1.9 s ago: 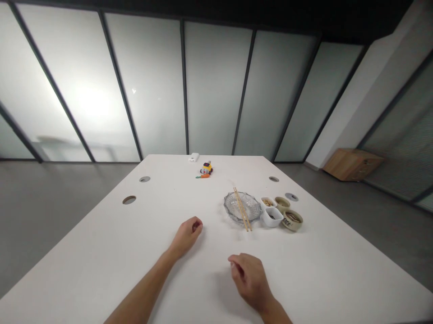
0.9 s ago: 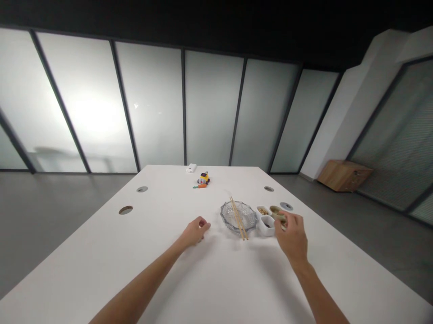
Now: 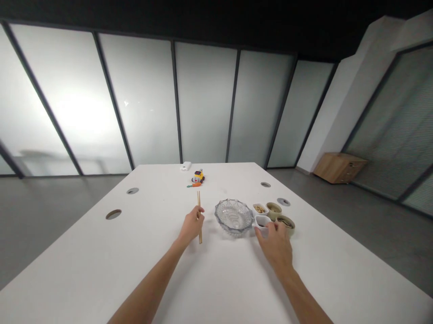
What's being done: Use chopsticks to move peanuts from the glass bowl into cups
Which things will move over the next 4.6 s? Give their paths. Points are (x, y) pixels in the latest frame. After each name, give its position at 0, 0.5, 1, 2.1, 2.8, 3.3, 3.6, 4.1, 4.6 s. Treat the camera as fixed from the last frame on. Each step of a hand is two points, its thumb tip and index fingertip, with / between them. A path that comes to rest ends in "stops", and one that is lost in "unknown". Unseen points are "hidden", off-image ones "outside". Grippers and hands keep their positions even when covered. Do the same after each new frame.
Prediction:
white plastic cup: (262, 223) (239, 212) (265, 232) (264, 243) stops
ceramic cup with dark markings: (286, 224) (286, 224) (286, 224) (262, 203) (273, 205) (251, 203) (242, 204) (288, 214) (286, 227)
right hand: (259, 226)/(264, 228) (247, 214)/(233, 207) (263, 234)/(272, 227) (262, 210)/(263, 193) (270, 207)/(274, 193) (257, 210)/(250, 195) (251, 205)/(237, 204) (278, 215)/(290, 207) (282, 221)/(288, 212)

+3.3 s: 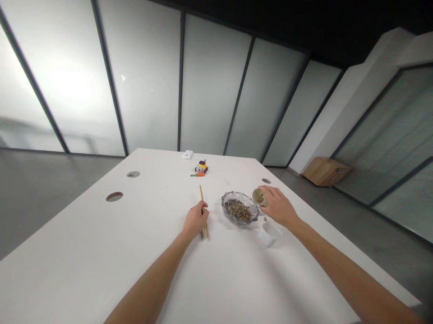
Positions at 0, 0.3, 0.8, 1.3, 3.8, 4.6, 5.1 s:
ceramic cup with dark markings: (260, 196) (251, 196) (292, 209) (288, 221) stops
pale green ceramic cup: (276, 206) (276, 206) (276, 206) (276, 206) hidden (251, 188) hidden
right hand: (262, 203)/(257, 189) (256, 198)/(242, 196) (280, 209)/(291, 203) (283, 215)/(288, 207) unknown

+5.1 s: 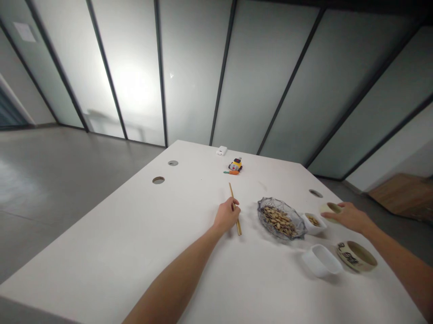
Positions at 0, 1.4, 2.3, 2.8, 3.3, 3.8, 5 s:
wooden chopsticks: (235, 210) (235, 208) (237, 211) (189, 200) (164, 196) (177, 185) (172, 201)
glass bowl: (281, 221) (281, 221) (261, 214) (212, 203) (189, 193) stops
white plastic cup: (321, 262) (321, 262) (321, 262) (321, 262) (321, 262) (308, 257) (181, 220)
white plastic cup: (313, 223) (295, 208) (318, 220) (222, 190) (195, 180) stops
left hand: (235, 209)/(239, 206) (233, 208)/(239, 208) (240, 206)/(240, 211) (196, 198)/(196, 201) (177, 192)/(177, 197) (180, 189)/(174, 183) (182, 190)/(185, 185)

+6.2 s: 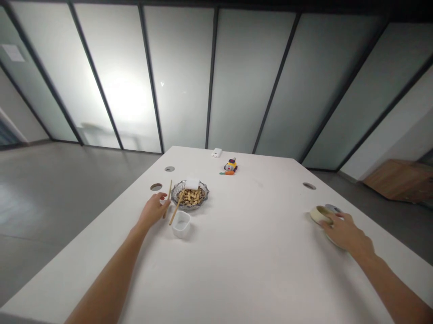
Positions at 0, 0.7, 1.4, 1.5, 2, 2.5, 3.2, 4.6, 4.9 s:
ceramic cup with dark markings: (338, 234) (277, 224) (181, 198) (179, 200) (202, 208) (198, 213) (205, 217) stops
pale green ceramic cup: (321, 215) (264, 208) (165, 195) (163, 197) stops
left hand: (168, 200)/(168, 198) (171, 196)/(170, 192) (167, 206)/(169, 180) (168, 207)/(169, 184) (165, 207)/(160, 194) (167, 205)/(162, 191) (252, 237)/(248, 218) (232, 248)/(230, 224) (232, 247)/(230, 224)
right hand: (321, 217)/(323, 216) (267, 216)/(267, 215) (171, 205)/(172, 201) (167, 205)/(168, 202) (203, 208)/(204, 204) (196, 212)/(196, 206) (259, 234)/(256, 228) (255, 244)/(249, 231) (256, 243)/(250, 232)

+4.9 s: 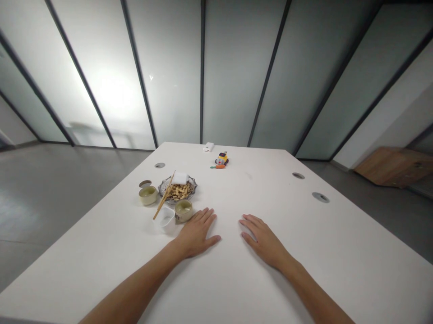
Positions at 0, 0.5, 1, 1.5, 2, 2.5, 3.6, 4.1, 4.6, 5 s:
wooden chopsticks: (164, 197) (164, 197) (164, 197) (164, 197) (164, 197) (164, 197) (164, 197) (166, 196) (166, 197) (179, 182)
white plastic cup: (180, 178) (180, 178) (180, 178) (180, 178) (180, 178) (182, 179) (226, 200) (230, 202) stops
left hand: (220, 239)/(218, 217) (219, 238)/(218, 217) (219, 238)/(217, 217) (219, 237)/(218, 217) (217, 238)/(218, 220) (183, 184)/(184, 172) (234, 202)/(234, 185) (169, 194)/(165, 195) (165, 194)/(165, 193) (181, 183)/(179, 189)

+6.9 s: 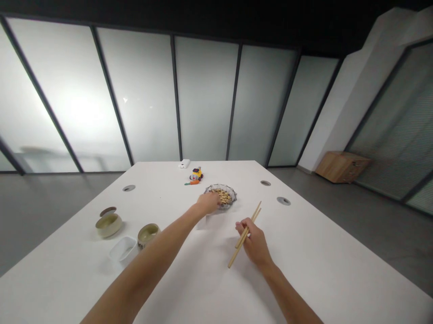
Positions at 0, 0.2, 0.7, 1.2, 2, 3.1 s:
wooden chopsticks: (245, 234) (256, 227) (254, 225) (251, 229) (237, 205) (254, 215)
glass bowl: (220, 197) (228, 208) (230, 218) (221, 218) stops
white plastic cup: (202, 222) (202, 222) (199, 215) (188, 215) stops
left hand: (217, 206)/(218, 207) (219, 219)/(223, 218) (202, 220)/(200, 201) (191, 219)/(186, 203) (209, 235)/(207, 225) (206, 233)/(205, 223)
right hand: (236, 222)/(240, 232) (249, 216)/(247, 218) (248, 215)/(246, 217) (245, 218)/(243, 222) (231, 193)/(237, 205) (251, 205)/(248, 213)

